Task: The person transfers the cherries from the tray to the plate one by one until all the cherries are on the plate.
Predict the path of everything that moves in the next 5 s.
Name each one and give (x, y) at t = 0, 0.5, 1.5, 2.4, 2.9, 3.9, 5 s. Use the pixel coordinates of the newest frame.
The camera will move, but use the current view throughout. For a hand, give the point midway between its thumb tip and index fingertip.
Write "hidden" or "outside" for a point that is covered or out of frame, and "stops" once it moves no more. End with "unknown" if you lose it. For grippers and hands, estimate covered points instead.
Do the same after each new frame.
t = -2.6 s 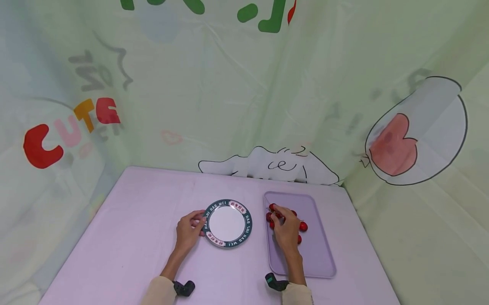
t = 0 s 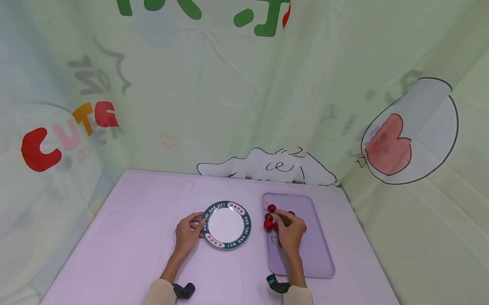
pair of red cherries: (271, 225) (272, 223) (269, 223) (264, 222) (261, 223) (254, 224) (247, 226)
right hand: (286, 212) (290, 211) (290, 212) (285, 212) (283, 213) (277, 213) (270, 215)

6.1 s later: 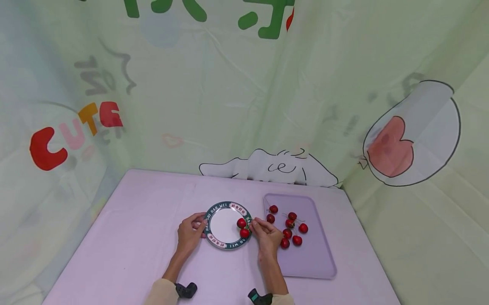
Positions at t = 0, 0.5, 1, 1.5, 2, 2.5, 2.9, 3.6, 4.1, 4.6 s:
right hand: (267, 218) (266, 220) (265, 222) (262, 224) (262, 224) (262, 225) (263, 225) (274, 220) (280, 219) (289, 219)

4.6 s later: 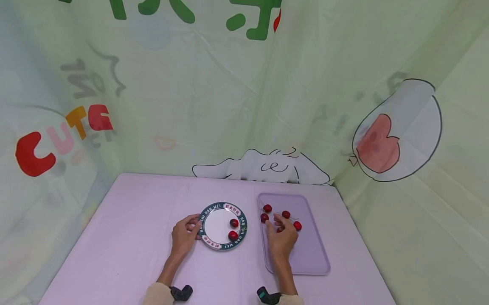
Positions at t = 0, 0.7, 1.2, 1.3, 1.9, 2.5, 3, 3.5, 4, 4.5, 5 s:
right hand: (282, 217) (291, 218) (295, 217) (296, 217) (298, 219) (298, 218) (299, 219) (307, 218) (313, 219) stops

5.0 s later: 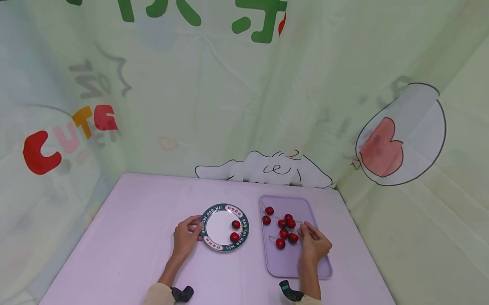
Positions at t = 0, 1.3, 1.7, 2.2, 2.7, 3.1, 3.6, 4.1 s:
pair of red cherries: (292, 230) (286, 226) (282, 227) (276, 225) (274, 226) (270, 225) (264, 224) (257, 225)
right hand: (314, 222) (308, 219) (305, 219) (300, 218) (298, 219) (295, 220) (288, 219) (281, 219)

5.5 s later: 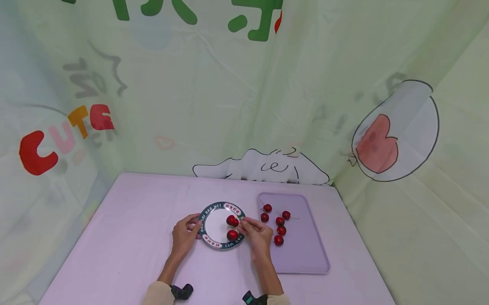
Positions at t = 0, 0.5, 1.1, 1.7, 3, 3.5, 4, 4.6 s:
right hand: (255, 219) (251, 219) (248, 220) (249, 221) (252, 223) (260, 220) (265, 220) (276, 224)

